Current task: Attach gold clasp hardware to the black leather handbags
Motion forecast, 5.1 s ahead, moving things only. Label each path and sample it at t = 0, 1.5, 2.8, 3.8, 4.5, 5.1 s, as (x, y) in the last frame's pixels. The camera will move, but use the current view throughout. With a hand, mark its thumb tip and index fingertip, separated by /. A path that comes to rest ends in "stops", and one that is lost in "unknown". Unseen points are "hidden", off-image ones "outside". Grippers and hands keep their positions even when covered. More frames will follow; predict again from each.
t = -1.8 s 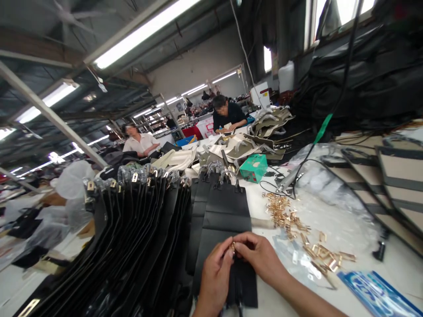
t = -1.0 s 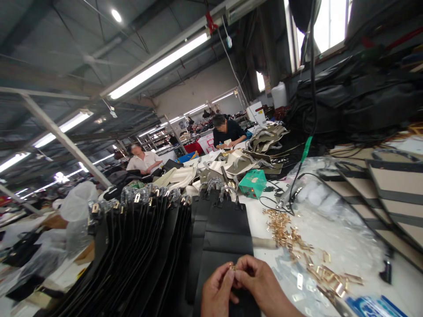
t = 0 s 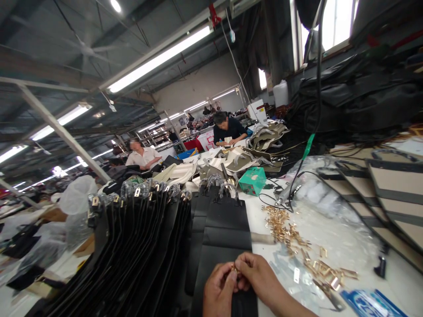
black leather handbag panel: (226, 249) (225, 253) (236, 315) (243, 312) outside outside
gold clasp piece: (234, 268) (237, 252) (246, 245) (247, 245) (250, 249) (249, 253)
left hand: (236, 271)/(239, 269) (219, 205)/(211, 197) (223, 257)/(227, 247) (218, 272)/(222, 251) (229, 269)/(230, 245) (226, 272)/(229, 248)
right hand: (234, 259)/(238, 273) (238, 249)/(238, 255) (246, 247)/(243, 244) (248, 252)/(244, 250) (255, 256)/(250, 259) (250, 261)/(245, 262)

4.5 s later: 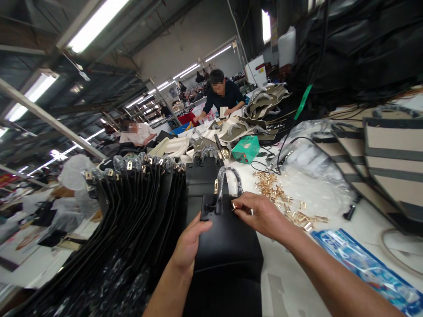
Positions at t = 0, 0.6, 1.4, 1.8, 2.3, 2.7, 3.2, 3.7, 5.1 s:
black leather handbag panel: (227, 260) (227, 262) (229, 263) (229, 264) (226, 263) (226, 262) (228, 263) (227, 259) (226, 248)
left hand: (212, 222)/(216, 204) (211, 224)/(215, 207) (213, 224)/(218, 209) (211, 227)/(216, 213) (212, 225)/(217, 209) (213, 223)/(216, 208) (213, 224)/(217, 207) (210, 224)/(216, 209) (212, 212)/(212, 204)
right hand: (238, 211)/(234, 214) (233, 215)/(229, 217) (235, 215)/(236, 214) (232, 220)/(234, 219) (230, 214)/(229, 211) (233, 211)/(227, 207) (231, 212)/(227, 207) (231, 210)/(230, 211) (230, 214)/(230, 201)

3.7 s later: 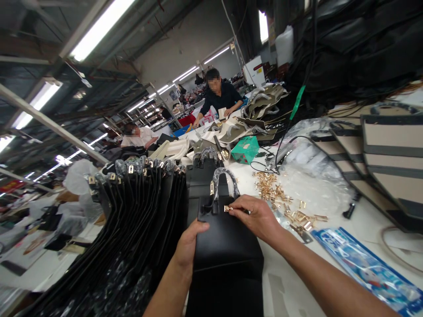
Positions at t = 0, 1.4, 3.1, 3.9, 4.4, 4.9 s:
black leather handbag panel: (226, 260) (226, 249) (206, 225) (217, 234) (230, 267) (236, 302)
gold clasp piece: (227, 209) (226, 205) hidden (206, 202) (224, 206) (226, 224)
left hand: (209, 225)/(215, 210) (211, 214)/(212, 205) (212, 222)/(208, 215) (188, 206)/(185, 201) (199, 213)/(203, 211) (193, 238)/(199, 227)
right hand: (230, 211)/(228, 212) (229, 215)/(228, 202) unknown

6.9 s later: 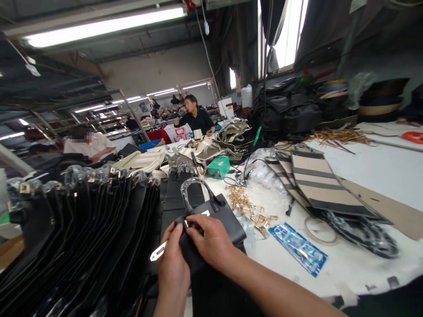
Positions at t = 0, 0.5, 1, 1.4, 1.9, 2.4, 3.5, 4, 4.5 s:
black leather handbag panel: (211, 269) (197, 257) (195, 245) (197, 254) (197, 273) (202, 270) hidden (191, 254) (196, 281)
gold clasp piece: (206, 213) (179, 209) (179, 209) (179, 209) (171, 214) (182, 222) hidden (188, 231) (179, 224)
small gold stud: hidden hidden hidden hidden (261, 208) (216, 229) hidden hidden (188, 216)
left hand: (181, 225)/(178, 222) (168, 217)/(162, 215) (170, 221)/(165, 220) (170, 222)/(165, 220) (164, 232)/(165, 223) (178, 244)/(177, 233) unknown
right hand: (190, 231)/(184, 223) (216, 212)/(213, 212) (205, 193)/(200, 194) (246, 203)/(243, 203) (261, 210)/(261, 210) (219, 222)/(218, 227) unknown

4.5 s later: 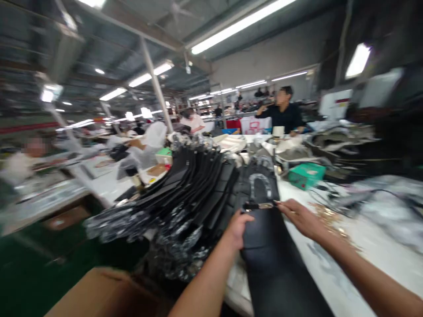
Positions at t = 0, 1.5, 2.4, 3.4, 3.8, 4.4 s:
black leather handbag panel: (274, 264) (278, 253) (278, 250) (277, 249) (275, 242) (281, 236)
gold clasp piece: (266, 206) (260, 199) (260, 200) (261, 199) (260, 198) (272, 200)
left hand: (258, 223)/(259, 214) (248, 199)/(257, 200) (246, 199)/(255, 199) (248, 199)/(258, 200) (245, 200)/(257, 201) (250, 200)/(263, 200)
right hand: (279, 206)/(283, 215) (277, 203)/(274, 200) (277, 202)/(275, 200) (274, 202)/(270, 201) (274, 199)/(270, 190) (293, 198)/(296, 193)

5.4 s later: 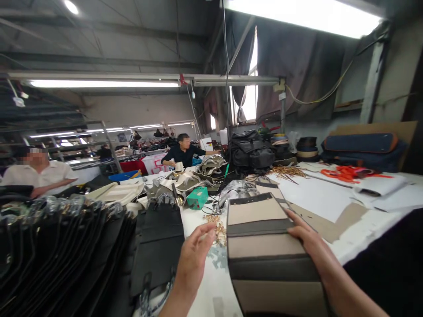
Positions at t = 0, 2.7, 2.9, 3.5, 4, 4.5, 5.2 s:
black leather handbag panel: (271, 255) (273, 204) stops
black leather handbag panel: (159, 247) (182, 294) (182, 303) (174, 259) (177, 262) (174, 294) (168, 300)
gold clasp piece: hidden hidden hidden hidden hidden (240, 237) (171, 263)
left hand: (213, 234)/(214, 227) outside outside (155, 254)/(151, 252) (169, 256)/(170, 255) (169, 268)/(169, 265) (168, 271)/(166, 269)
right hand: (291, 227)/(284, 209) (187, 259)/(185, 243) (195, 278)/(193, 260) (191, 258)/(191, 243) (240, 240)/(238, 237) (241, 236)/(241, 237) (172, 257)/(174, 264)

